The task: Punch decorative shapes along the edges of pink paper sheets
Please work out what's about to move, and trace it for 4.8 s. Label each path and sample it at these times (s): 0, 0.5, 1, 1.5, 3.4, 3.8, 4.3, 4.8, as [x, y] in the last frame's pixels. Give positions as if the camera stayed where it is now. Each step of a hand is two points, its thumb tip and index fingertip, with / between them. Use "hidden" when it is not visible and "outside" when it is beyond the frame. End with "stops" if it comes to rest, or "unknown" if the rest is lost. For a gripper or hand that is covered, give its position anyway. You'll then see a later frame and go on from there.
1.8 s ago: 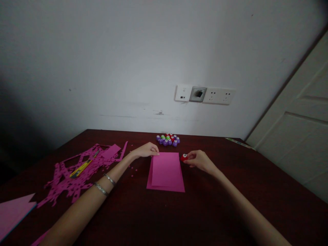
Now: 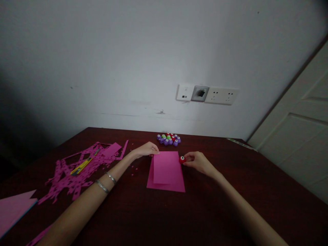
red craft punch: [182, 160] [182, 160] [182, 158] [179, 162] [179, 165] stops
left hand: [160, 154]/[159, 155] [159, 154]/[159, 155] [160, 155]/[159, 156] [160, 156]/[159, 157] [174, 156]/[170, 165] [179, 157]/[172, 167] [183, 162]/[173, 171] [183, 161]/[172, 168]
right hand: [184, 164]/[183, 161] [184, 164]/[182, 161] [183, 162]/[182, 160] [180, 166]/[178, 164] [177, 160]/[185, 171] [175, 160]/[187, 169] [177, 163]/[182, 171] [176, 164]/[183, 169]

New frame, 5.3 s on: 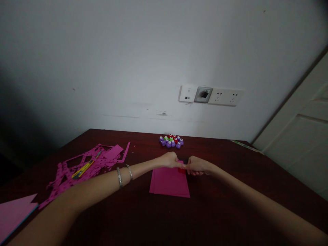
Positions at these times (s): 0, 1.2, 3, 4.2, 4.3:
red craft punch: [182, 170] [184, 170] [194, 172] stops
purple craft punch: [163, 143] [163, 143] [164, 143] [169, 145] [173, 148]
left hand: [188, 168]/[175, 168] [177, 181]/[172, 165] [166, 144]/[164, 145] [169, 147]/[173, 142] [169, 152]/[174, 146]
right hand: [179, 167]/[190, 174] [187, 173]/[184, 170] [206, 160]/[207, 166] [205, 162]/[205, 166] [202, 160]/[201, 163]

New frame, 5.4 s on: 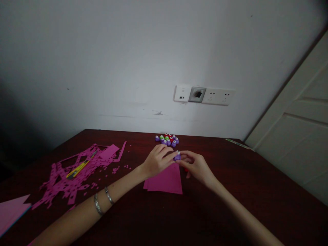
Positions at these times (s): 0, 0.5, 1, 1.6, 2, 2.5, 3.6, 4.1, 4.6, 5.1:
pink paper sheet: [165, 176] [165, 176] [165, 176] [164, 174] [164, 173] [164, 166] stops
purple craft punch: [177, 156] [177, 155] [183, 157] [183, 165] [185, 165] [185, 163] [182, 165] stops
left hand: [174, 161]/[177, 152] [177, 163]/[175, 155] [162, 162]/[161, 156] [158, 170]/[158, 159] [159, 163]/[157, 161] [160, 154]/[159, 155] stops
right hand: [177, 161]/[177, 154] [177, 162]/[175, 153] [183, 161]/[181, 156] [183, 170]/[182, 167] [186, 169]/[186, 167] [185, 168]/[186, 165] [181, 169]/[183, 167] stops

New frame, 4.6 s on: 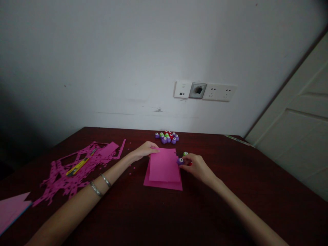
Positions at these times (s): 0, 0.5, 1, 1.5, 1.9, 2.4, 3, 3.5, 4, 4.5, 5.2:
pink paper sheet: [164, 165] [165, 164] [165, 165] [165, 169] [164, 172] stops
purple craft punch: [180, 161] [180, 162] [179, 163] [177, 167] stops
left hand: [160, 151]/[160, 153] [160, 151]/[160, 153] [160, 153]/[161, 154] [162, 157]/[161, 157] [171, 180]/[169, 157] [169, 184]/[169, 160] [169, 157]/[167, 161] [179, 159]/[171, 165] [182, 165]/[173, 171] stops
right hand: [182, 166]/[181, 163] [181, 166]/[181, 164] [181, 167]/[178, 164] [180, 170]/[176, 167] [181, 171]/[177, 166] [181, 171]/[177, 168] [180, 161]/[185, 176] [175, 164]/[184, 175] unknown

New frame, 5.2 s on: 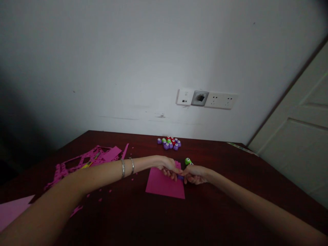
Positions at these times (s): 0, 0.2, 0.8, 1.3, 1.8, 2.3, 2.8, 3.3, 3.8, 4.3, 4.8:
purple craft punch: [181, 176] [181, 177] [181, 178] [180, 176] [180, 175] [189, 176] [194, 178] stops
left hand: [186, 175]/[175, 181] [185, 177]/[175, 182] [177, 184]/[171, 175] [173, 186]/[171, 172] [173, 186]/[171, 172] [173, 186]/[171, 172] [173, 186]/[170, 172] [172, 186]/[171, 173] [158, 146]/[157, 143] [162, 146]/[159, 145] [164, 145]/[159, 145]

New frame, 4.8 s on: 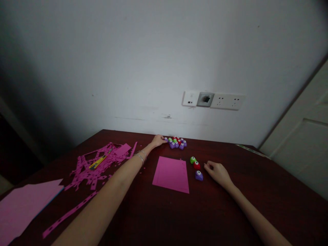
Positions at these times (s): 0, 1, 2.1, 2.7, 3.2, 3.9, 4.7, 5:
purple craft punch: [166, 139] [178, 157] [184, 166] [192, 165] [188, 176] [190, 169] stops
left hand: [170, 143]/[166, 143] [178, 161]/[177, 157] [184, 171]/[184, 166] [164, 163]/[163, 159] [164, 165]/[163, 159] [164, 155]/[164, 156] stops
right hand: [205, 165]/[210, 172] [205, 165]/[210, 172] [187, 172]/[186, 169] [193, 170]/[194, 168] [191, 181]/[191, 180] [190, 173]/[191, 173] stops

